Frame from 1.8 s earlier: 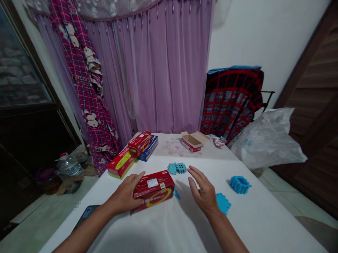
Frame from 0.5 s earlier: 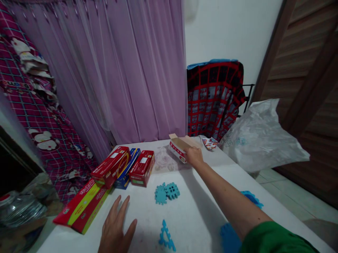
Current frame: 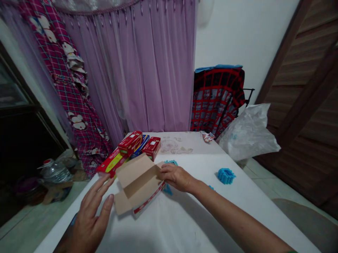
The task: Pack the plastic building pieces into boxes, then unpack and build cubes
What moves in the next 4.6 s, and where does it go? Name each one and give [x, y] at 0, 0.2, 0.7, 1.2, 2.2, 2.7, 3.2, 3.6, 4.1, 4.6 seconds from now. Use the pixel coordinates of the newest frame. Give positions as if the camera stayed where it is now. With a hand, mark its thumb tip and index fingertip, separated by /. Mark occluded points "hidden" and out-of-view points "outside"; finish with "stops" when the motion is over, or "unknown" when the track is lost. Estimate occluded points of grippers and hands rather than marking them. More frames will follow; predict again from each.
white and red cardboard box with flap lid: [144, 188] [136, 201] [139, 194] [141, 193] [141, 191] [142, 191] [142, 190] [141, 191] [139, 194] [138, 192]
blue triangular building piece: [168, 189] [168, 189] [167, 186] [170, 185] [144, 192] stops
teal window-shaped building pieces: [173, 163] [173, 163] [173, 163] [173, 163] [173, 163] [172, 164] [176, 171] [178, 180] [179, 179] [146, 178]
left hand: [111, 197]/[114, 180] [106, 216]/[121, 205] [128, 216]/[132, 215] [141, 214]/[147, 212] [140, 215]/[146, 210] unknown
right hand: [164, 179]/[160, 182] [156, 187]/[154, 190] [170, 189]/[171, 185] [172, 190]/[172, 189] [178, 173]/[179, 166] [171, 170]/[172, 156] [175, 179]/[175, 165] [176, 187]/[177, 172] [179, 186]/[179, 173] [144, 186]/[144, 169]

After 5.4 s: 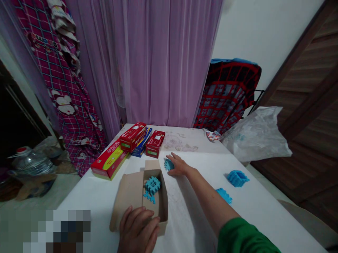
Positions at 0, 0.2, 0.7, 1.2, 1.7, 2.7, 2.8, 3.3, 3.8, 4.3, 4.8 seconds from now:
white and red cardboard box with flap lid: [152, 195] [152, 195] [152, 197] [153, 197] [152, 198] stops
teal flat square building piece: [168, 164] [168, 164] [180, 177] [181, 178] [181, 180] [152, 212] stops
blue flat square building piece: [224, 196] [224, 196] [224, 196] [224, 196] [224, 196] [224, 196] [224, 196] [222, 197] [220, 194] [220, 194] [180, 189]
left hand: [153, 225]/[157, 220] [151, 225]/[158, 221] [152, 224]/[159, 221] [152, 225]/[159, 221] [152, 225]/[159, 220] [150, 224]/[146, 213] [150, 224]/[146, 213] [153, 223]/[149, 211] stops
right hand: [170, 175]/[167, 157] [170, 173]/[165, 160] [183, 185]/[177, 171] [185, 188]/[177, 173] [186, 188]/[178, 175] [168, 199]/[155, 180] [182, 187]/[171, 176] [227, 210]/[218, 185] [225, 204]/[217, 188] [224, 204]/[215, 187] [183, 201]/[172, 179]

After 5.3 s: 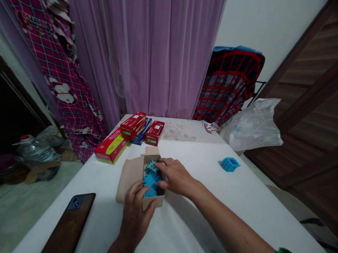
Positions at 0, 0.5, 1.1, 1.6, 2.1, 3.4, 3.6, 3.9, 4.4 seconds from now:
blue flat square building piece: [151, 181] [150, 185] [150, 185] [154, 188] stops
thick stack of blue building pieces: [230, 164] [230, 164] [230, 164] [230, 163] [224, 154] [151, 172] [152, 168] stops
right hand: [160, 186]/[154, 167] [158, 184]/[159, 187] [159, 191]/[158, 193] [225, 159]/[233, 148] [220, 156]/[221, 149] [159, 168]/[154, 159] [181, 163]/[176, 160] [230, 161]/[238, 154] [221, 166]/[225, 159]

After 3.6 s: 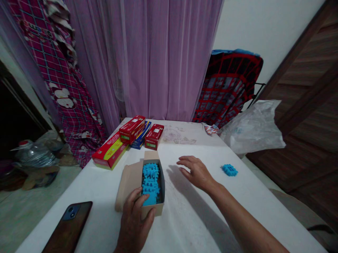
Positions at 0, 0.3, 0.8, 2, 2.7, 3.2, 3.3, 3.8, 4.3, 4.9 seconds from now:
thin stack of blue building pieces: [229, 170] [229, 169] [227, 168] [154, 184] [149, 182] [146, 190] [146, 191] [146, 192] [149, 188] [149, 187]
left hand: [147, 205]/[147, 196] [151, 205]/[147, 195] [149, 205]/[145, 195] [148, 205]/[137, 190] stops
right hand: [181, 168]/[176, 164] [230, 164]/[238, 156] [222, 169]/[226, 162] [155, 197]/[145, 176] [151, 193]/[144, 174] [150, 204]/[149, 199] [150, 205]/[149, 201] [151, 204]/[149, 203] [156, 183]/[152, 185] [154, 192]/[149, 180]

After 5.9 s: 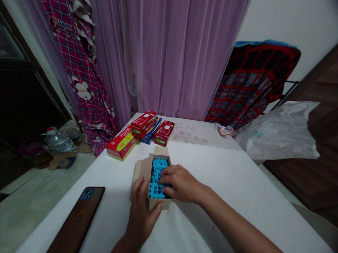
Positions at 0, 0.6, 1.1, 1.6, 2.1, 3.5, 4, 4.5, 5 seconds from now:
white and red cardboard box with flap lid: [158, 181] [159, 180] [159, 181] [158, 181] [158, 181] [159, 180] [160, 183] [166, 180] [169, 190]
thin stack of blue building pieces: [157, 185] [161, 180] [161, 180] [156, 182] [157, 182] [161, 182] [173, 193] stops
left hand: [156, 197]/[146, 180] [155, 196]/[149, 181] [155, 201]/[154, 190] [155, 200]/[153, 189] [155, 200]/[153, 189] [155, 199]/[153, 190] [146, 214]/[145, 202] [143, 204]/[153, 198] [134, 190]/[136, 180]
right hand: [163, 190]/[158, 185] [172, 156]/[168, 157] [170, 151]/[166, 147] [157, 190]/[155, 189] [158, 184]/[155, 182] [166, 177]/[162, 178] [170, 148]/[170, 142] [187, 159]/[183, 161] [199, 198]/[191, 192]

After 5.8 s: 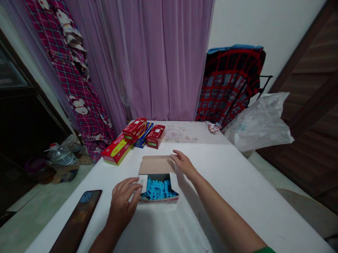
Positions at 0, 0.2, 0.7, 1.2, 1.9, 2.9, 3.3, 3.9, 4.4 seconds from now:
white and red cardboard box with flap lid: [158, 185] [157, 186] [157, 185] [157, 188] [157, 188] [157, 189] [157, 187] [175, 155] [181, 151]
left hand: [138, 189]/[141, 188] [135, 189]/[138, 188] [159, 204]/[160, 186] [174, 213]/[171, 191] [142, 192]/[143, 171] [143, 200]/[150, 183] [144, 200]/[147, 171] [168, 161]/[170, 148] [175, 160]/[179, 148]
right hand: [171, 156]/[171, 152] [171, 150]/[169, 151] [170, 157]/[168, 157] [174, 180]/[171, 179] [177, 189]/[174, 189] [175, 198]/[166, 185] [179, 186]/[174, 172] [188, 155]/[185, 149] [192, 156]/[191, 148]

